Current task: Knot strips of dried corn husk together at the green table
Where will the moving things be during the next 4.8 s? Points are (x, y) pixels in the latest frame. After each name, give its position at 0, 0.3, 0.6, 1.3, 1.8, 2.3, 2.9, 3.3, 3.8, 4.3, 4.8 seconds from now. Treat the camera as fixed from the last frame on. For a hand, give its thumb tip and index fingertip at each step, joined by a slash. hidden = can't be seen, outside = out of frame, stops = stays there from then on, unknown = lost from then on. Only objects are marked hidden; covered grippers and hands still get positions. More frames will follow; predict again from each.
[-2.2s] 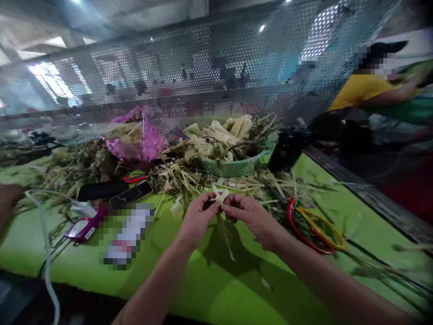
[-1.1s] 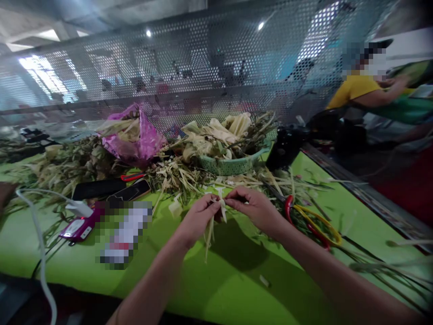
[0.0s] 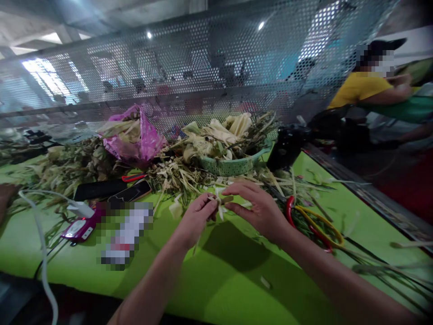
left hand: (218, 200)/(218, 208) (220, 202)/(218, 210) (219, 202)/(220, 208) (227, 213)/(229, 216) (222, 212)/(219, 214) (232, 216)/(226, 219) (231, 212)/(231, 209) (224, 207)/(222, 207) (218, 198)/(220, 201) (223, 201)/(220, 200) (227, 205)/(224, 202)
right hand: (228, 202)/(224, 196) (227, 204)/(226, 204) (228, 203)/(229, 207) (230, 199)/(231, 203) (226, 206)/(223, 201) (228, 202)/(230, 207) (230, 194)/(226, 191) (229, 196)/(230, 193) (227, 204)/(225, 199) (229, 202)/(227, 203) (228, 200)/(228, 202)

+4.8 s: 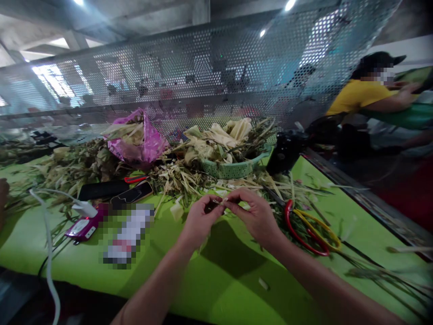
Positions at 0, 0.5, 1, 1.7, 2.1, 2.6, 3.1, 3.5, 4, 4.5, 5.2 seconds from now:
knotted corn husk strips: (220, 204) (221, 204) (229, 207) (226, 225) (226, 249) (228, 256) (229, 246) (224, 233) (220, 229) (207, 225) (198, 217)
left hand: (226, 207)/(223, 205) (225, 206)/(225, 205) (232, 214)/(224, 209) (228, 227)/(224, 220) (224, 247)/(225, 241) (233, 269)/(221, 251) (231, 250)/(228, 242) (225, 232)/(221, 227) (222, 227)/(217, 230) (202, 219)/(200, 220) (193, 209)/(192, 208)
right hand: (227, 203)/(227, 205) (226, 203)/(226, 203) (235, 195)/(236, 197) (236, 206)/(238, 207) (239, 230)/(241, 230) (235, 237)/(238, 235) (233, 238)/(234, 233) (233, 235)/(238, 228) (229, 237)/(224, 234) (224, 235)/(223, 227) (209, 244)/(217, 250)

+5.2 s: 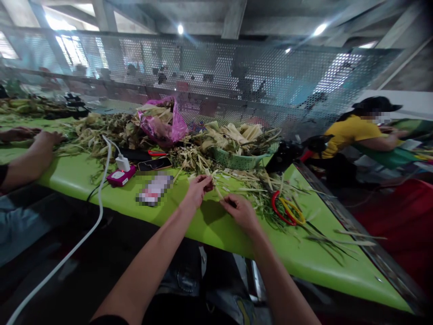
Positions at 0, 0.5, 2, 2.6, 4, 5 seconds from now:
knotted corn husk strips: (214, 184) (216, 188) (229, 163) (231, 173) (232, 181) (238, 181)
left hand: (213, 177)/(209, 179) (220, 181)/(213, 183) (232, 162)/(226, 165) (231, 169)/(226, 170) (236, 181)/(231, 172) (233, 190)/(239, 177)
right hand: (220, 202)/(224, 208) (221, 202)/(224, 206) (235, 179)/(239, 184) (238, 182)/(240, 187) (235, 184)/(235, 187) (238, 179)/(239, 182)

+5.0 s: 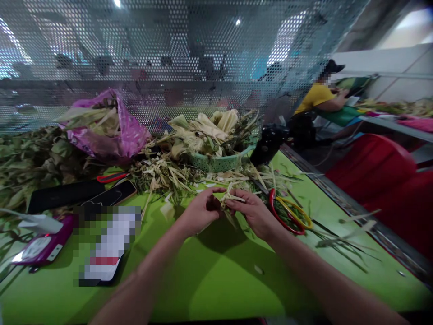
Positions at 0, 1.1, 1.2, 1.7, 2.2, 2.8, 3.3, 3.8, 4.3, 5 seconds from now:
knotted corn husk strips: (225, 200) (222, 203) (223, 203) (223, 202) (223, 203) (225, 201) (226, 203) (219, 229) (208, 242) (208, 242)
small pale square corn husk piece: (167, 211) (167, 211) (167, 211) (167, 211) (167, 211) (167, 211) (167, 211) (167, 211) (167, 211) (205, 180)
left hand: (222, 214)/(225, 191) (221, 201)/(222, 199) (223, 201)/(223, 199) (222, 202)/(221, 202) (223, 203)/(224, 204) (223, 203)/(226, 203) (224, 204)/(227, 206) (234, 225)/(228, 223) (238, 229)/(225, 234) (188, 180)/(182, 170)
right hand: (226, 201)/(227, 201) (229, 198)/(228, 198) (230, 198)/(227, 198) (229, 197)/(231, 199) (229, 199)/(229, 198) (228, 198)/(229, 197) (229, 199)/(230, 203) (230, 191)/(232, 190) (200, 194)/(197, 191) (204, 178)/(203, 179)

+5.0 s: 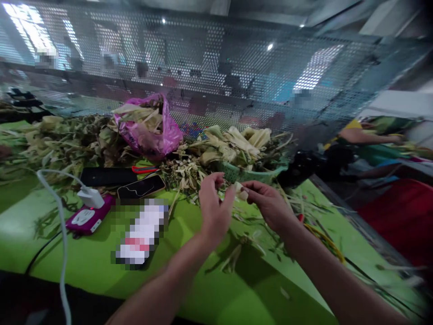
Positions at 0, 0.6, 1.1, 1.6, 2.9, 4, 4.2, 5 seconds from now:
small pale square corn husk piece: (240, 190) (249, 199) (246, 196) (245, 197) (241, 203) (235, 199) stops
left hand: (231, 187)/(224, 176) (251, 203)/(249, 201) (229, 185)/(237, 189) (246, 200)/(245, 208) (250, 208)/(243, 206) (248, 202)/(243, 203) (248, 202)/(243, 202) (245, 207)/(242, 202)
right hand: (243, 188)/(238, 189) (260, 201)/(255, 192) (257, 204)/(259, 204) (258, 208)/(259, 208) (253, 207)/(254, 206) (251, 210)/(250, 209) (251, 209)/(250, 209) (250, 211)/(248, 213)

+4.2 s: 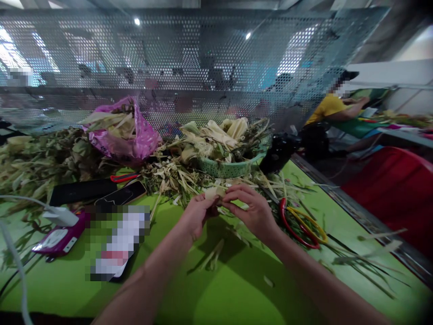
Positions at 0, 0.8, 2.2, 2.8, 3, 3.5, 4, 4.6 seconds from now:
small pale square corn husk piece: (212, 193) (215, 195) (220, 196) (227, 199) (220, 198) (220, 199) (219, 197) (229, 201)
left hand: (222, 196)/(219, 195) (221, 200)/(218, 196) (222, 203)/(218, 197) (225, 203)/(220, 200) (224, 203)/(219, 199) (223, 202)/(216, 200) (221, 201)/(217, 198) (228, 203)/(226, 205)

